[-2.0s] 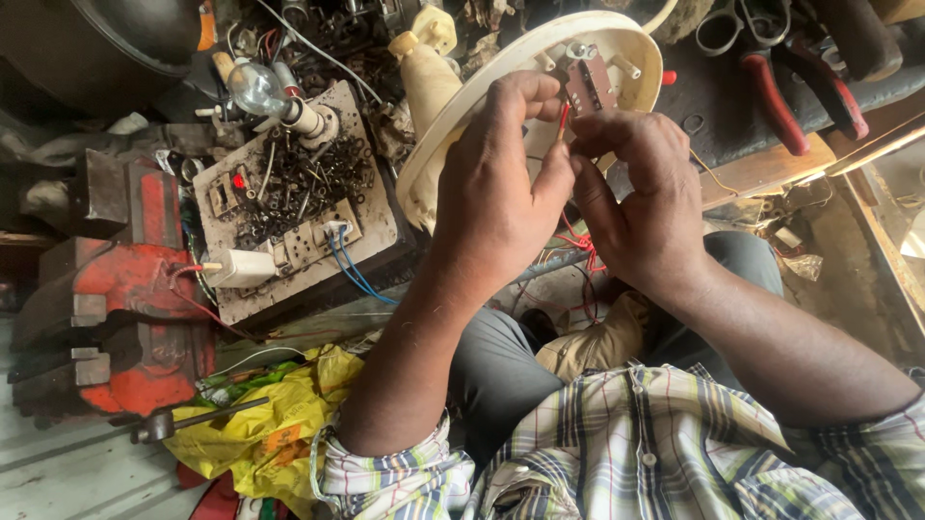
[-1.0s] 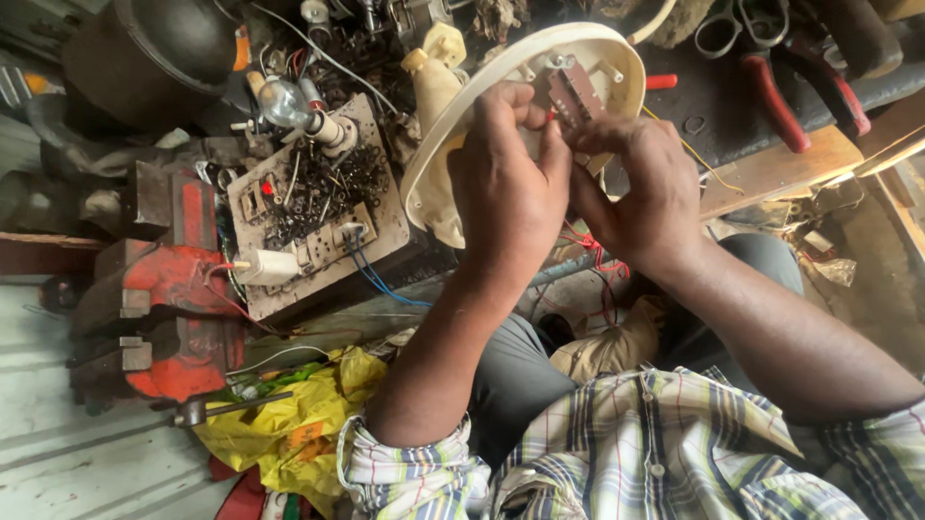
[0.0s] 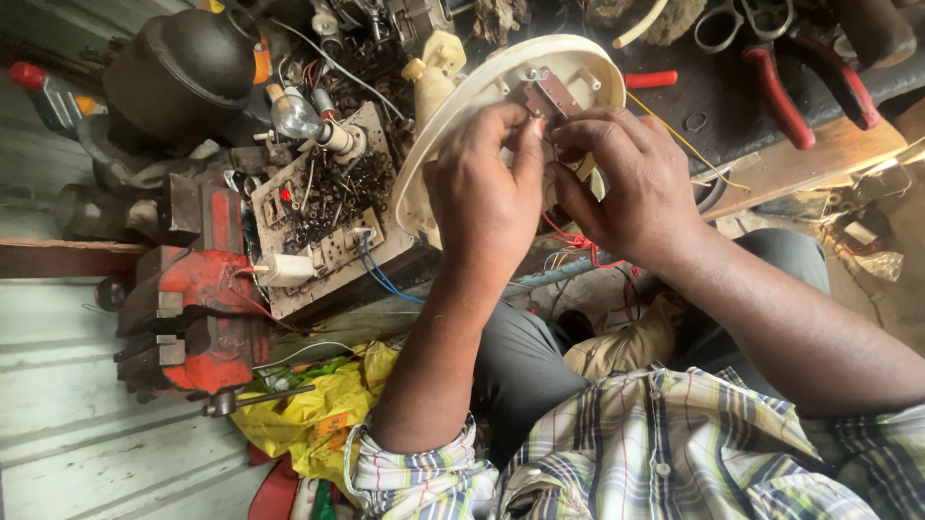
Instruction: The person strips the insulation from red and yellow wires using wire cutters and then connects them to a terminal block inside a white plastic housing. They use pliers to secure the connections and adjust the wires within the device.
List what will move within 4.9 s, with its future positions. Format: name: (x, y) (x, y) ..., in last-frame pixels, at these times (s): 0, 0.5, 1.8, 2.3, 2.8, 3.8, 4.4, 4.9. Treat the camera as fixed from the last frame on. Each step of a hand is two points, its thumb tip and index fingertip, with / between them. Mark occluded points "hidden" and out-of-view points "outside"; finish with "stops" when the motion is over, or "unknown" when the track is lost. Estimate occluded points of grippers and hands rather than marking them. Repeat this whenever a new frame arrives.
white plastic fan base housing: (509, 136) (514, 131) (513, 138) (517, 133) (525, 127) (517, 126) (471, 135) (460, 153)
red wire: (564, 234) (559, 228) (552, 233) (550, 238) (555, 237) (548, 247) (515, 259) (505, 278)
left hand: (537, 123)/(523, 122) (526, 127)/(517, 117) (524, 129)/(520, 118) (517, 131)/(526, 108) (518, 138)/(527, 110) (517, 141)/(514, 113) (502, 154)/(492, 127) (494, 161)/(480, 145)
right hand: (563, 173)/(566, 138) (561, 173)/(566, 135) (558, 174)/(567, 142) (541, 144)/(555, 128) (549, 133)/(561, 111) (549, 134)/(540, 117) (504, 129)/(495, 118) (492, 122)/(484, 111)

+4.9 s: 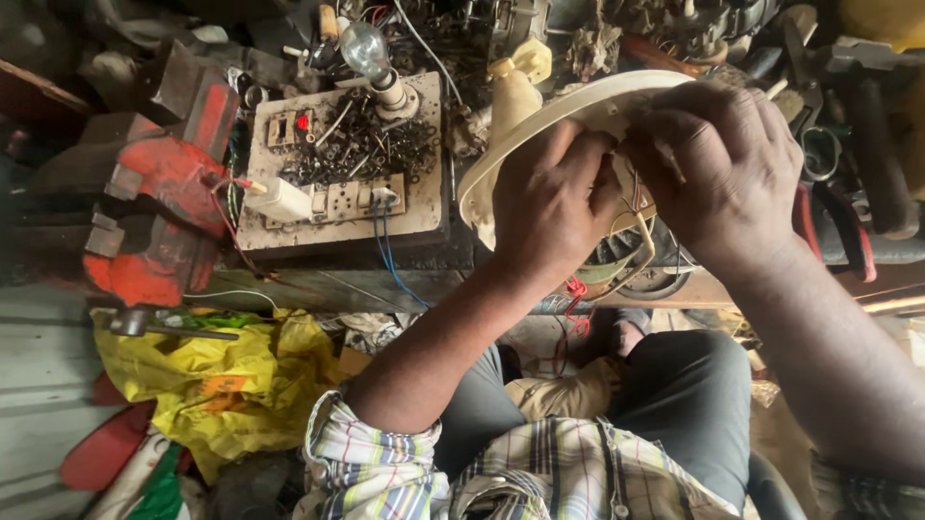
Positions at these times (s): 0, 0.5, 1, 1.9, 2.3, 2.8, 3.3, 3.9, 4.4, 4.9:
white plastic fan base housing: (590, 152) (593, 156) (597, 157) (630, 153) (629, 158) (634, 156) (641, 163) (656, 158) stops
red wire: (575, 286) (558, 297) (573, 275) (607, 271) (634, 270) (638, 268) (648, 270) (660, 265) (652, 271) (650, 262)
left hand: (612, 172)/(609, 152) (607, 173)/(600, 171) (632, 177)/(646, 144) (639, 161)/(646, 135) (657, 153)/(651, 142) (667, 151)/(658, 148) (662, 157)/(661, 150) (664, 170)/(679, 149) (663, 163)/(678, 137) (662, 171)/(671, 145)
right hand: (641, 136)/(652, 122) (640, 136)/(665, 128) (694, 140)/(713, 131) (692, 158)/(731, 137) (709, 149)/(753, 128) (717, 146)/(765, 121) (708, 153)/(741, 130) (715, 153)/(749, 125) (709, 154)/(743, 125) (709, 155)/(740, 119)

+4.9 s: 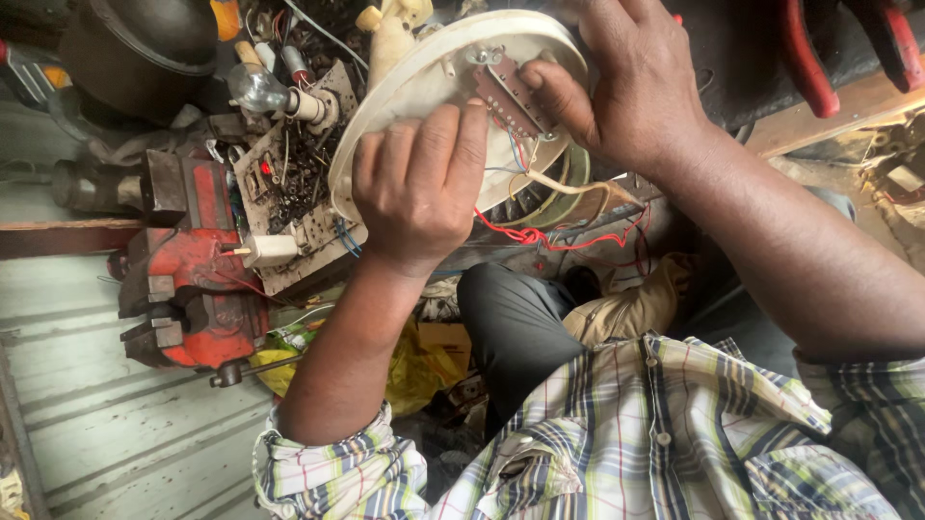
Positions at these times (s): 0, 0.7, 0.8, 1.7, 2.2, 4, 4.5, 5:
white plastic fan base housing: (460, 116) (463, 115) (462, 114) (451, 121) (453, 121) (454, 126) (481, 111) (467, 123)
red wire: (506, 231) (508, 230) (509, 232) (513, 245) (513, 241) (537, 223) (525, 206) (525, 206)
left hand: (476, 130)/(470, 98) (472, 120)/(467, 92) (467, 120)/(466, 92) (477, 119)/(465, 96) (481, 113)/(469, 97) (474, 105)/(465, 90) (434, 128)/(406, 104) (478, 45)/outside

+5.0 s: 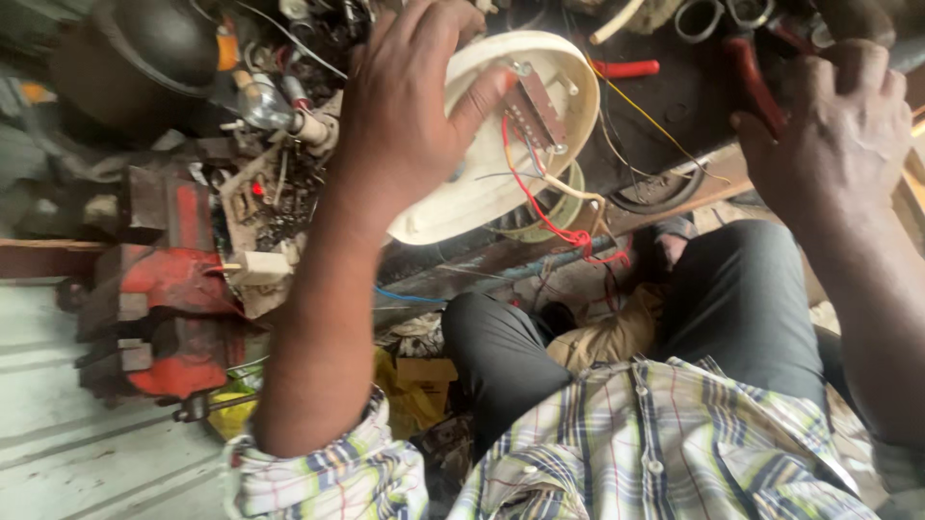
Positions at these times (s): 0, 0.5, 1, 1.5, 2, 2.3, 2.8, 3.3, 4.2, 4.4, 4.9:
white plastic fan base housing: (484, 137) (479, 134) (478, 133) (482, 136) (496, 145) (492, 157) (516, 112) (514, 107) (515, 104) (512, 104) (535, 91)
red-handled pliers: (775, 61) (775, 61) (775, 61) (793, 36) (821, 122) (798, 256) (585, 318) (536, 255) (515, 233) (513, 224) (507, 247)
red wire: (538, 209) (545, 211) (535, 215) (519, 228) (512, 244) stops
left hand: (499, 68)/(463, 25) (518, 134)/(488, 112) (498, 139)/(484, 126) (488, 138)/(480, 134) (487, 149)/(462, 128) (465, 114)/(438, 70) (456, 62)/(446, 39) (446, 70)/(450, 46) (443, 75)/(451, 56) (442, 77)/(449, 54) (434, 59)/(463, 33)
right hand: (755, 136)/(808, 87) (739, 155)/(798, 103) (747, 145)/(801, 98) (763, 127)/(802, 97) (815, 181)/(826, 162) (741, 322)/(731, 278) (561, 320)/(534, 314) (516, 268)/(501, 271) (505, 245)/(486, 251) (502, 243)/(485, 248) (511, 240)/(488, 235)

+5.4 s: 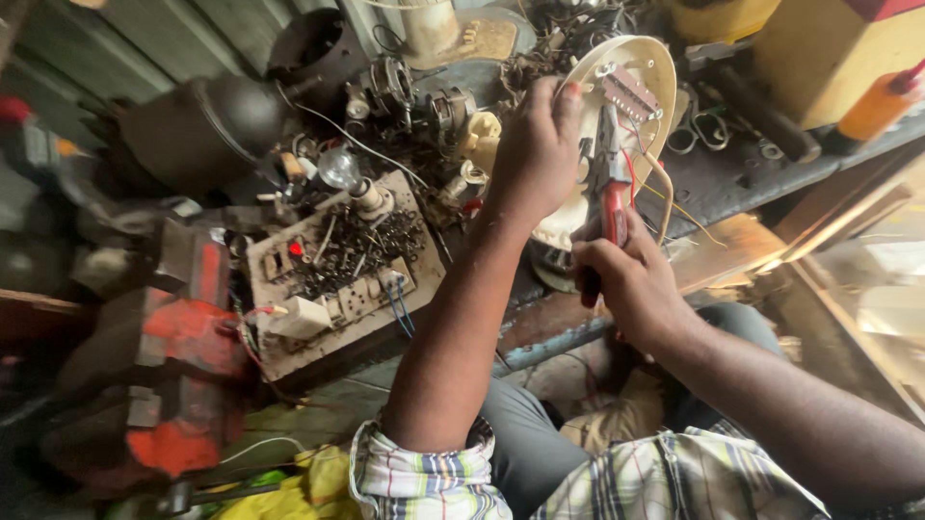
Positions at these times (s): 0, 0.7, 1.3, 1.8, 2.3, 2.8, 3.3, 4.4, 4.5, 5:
white plastic fan base housing: (604, 139) (603, 133) (608, 135) (575, 156) (566, 186) (548, 187) stops
red-handled pliers: (607, 195) (620, 167) (623, 222) (725, 260) (718, 177) (686, 171) (693, 160) stops
red wire: (630, 176) (630, 176) (630, 176) (630, 176) (630, 176) (630, 176) (590, 198) (583, 202) stops
cream sleeved cable: (666, 185) (666, 185) (666, 185) (666, 185) (666, 185) (666, 185) (619, 230) (598, 244) stops
left hand: (572, 89)/(567, 89) (575, 71)/(575, 89) (590, 76)/(586, 82) (563, 105)/(550, 111) (593, 219)/(570, 190) (603, 269)/(586, 252) (603, 212)/(570, 180) (583, 201)/(577, 207) stops
right hand: (584, 246)/(586, 237) (568, 229)/(615, 206) (593, 259)/(588, 239) (736, 294)/(702, 259) (714, 210)/(733, 185) (662, 189)/(676, 153) (617, 239)/(624, 210) (608, 258)/(596, 231) stops

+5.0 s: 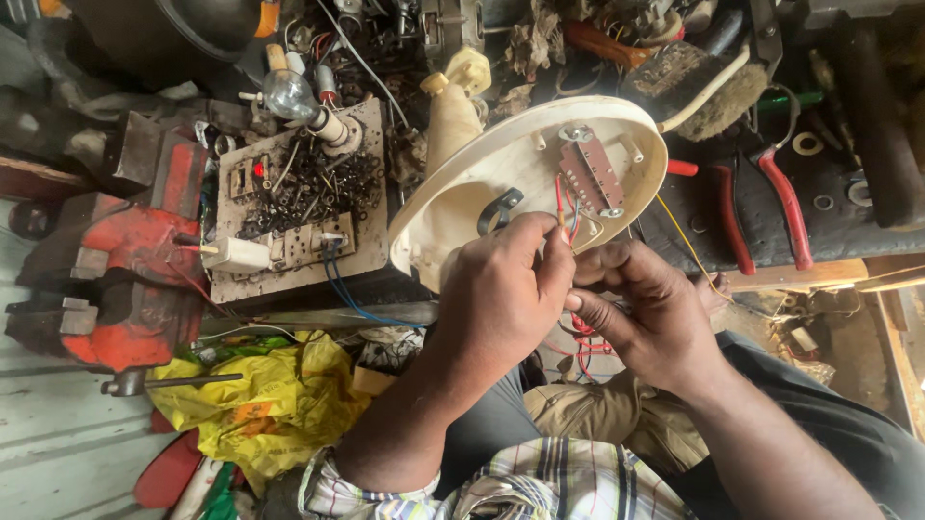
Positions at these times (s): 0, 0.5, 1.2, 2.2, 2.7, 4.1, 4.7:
white plastic fan base housing: (529, 195) (529, 195) (529, 195) (529, 195) (539, 192) (552, 189) (552, 190)
red wire: (562, 231) (566, 236) (563, 270) (538, 200) (553, 179) (537, 315) (533, 325)
cream sleeved cable: (569, 274) (562, 276) (605, 285) (629, 274) stops
left hand: (564, 235)/(553, 233) (561, 231)/(551, 199) (557, 235)/(534, 193) (523, 219)/(525, 198) (537, 204)/(542, 176) (555, 192)/(574, 168) (571, 203)/(576, 177)
right hand: (574, 308)/(577, 271) (573, 304)/(581, 276) (601, 316)/(608, 276) (646, 300)/(672, 231) (636, 188)/(689, 131) (646, 171)/(684, 130) (649, 176)/(685, 128)

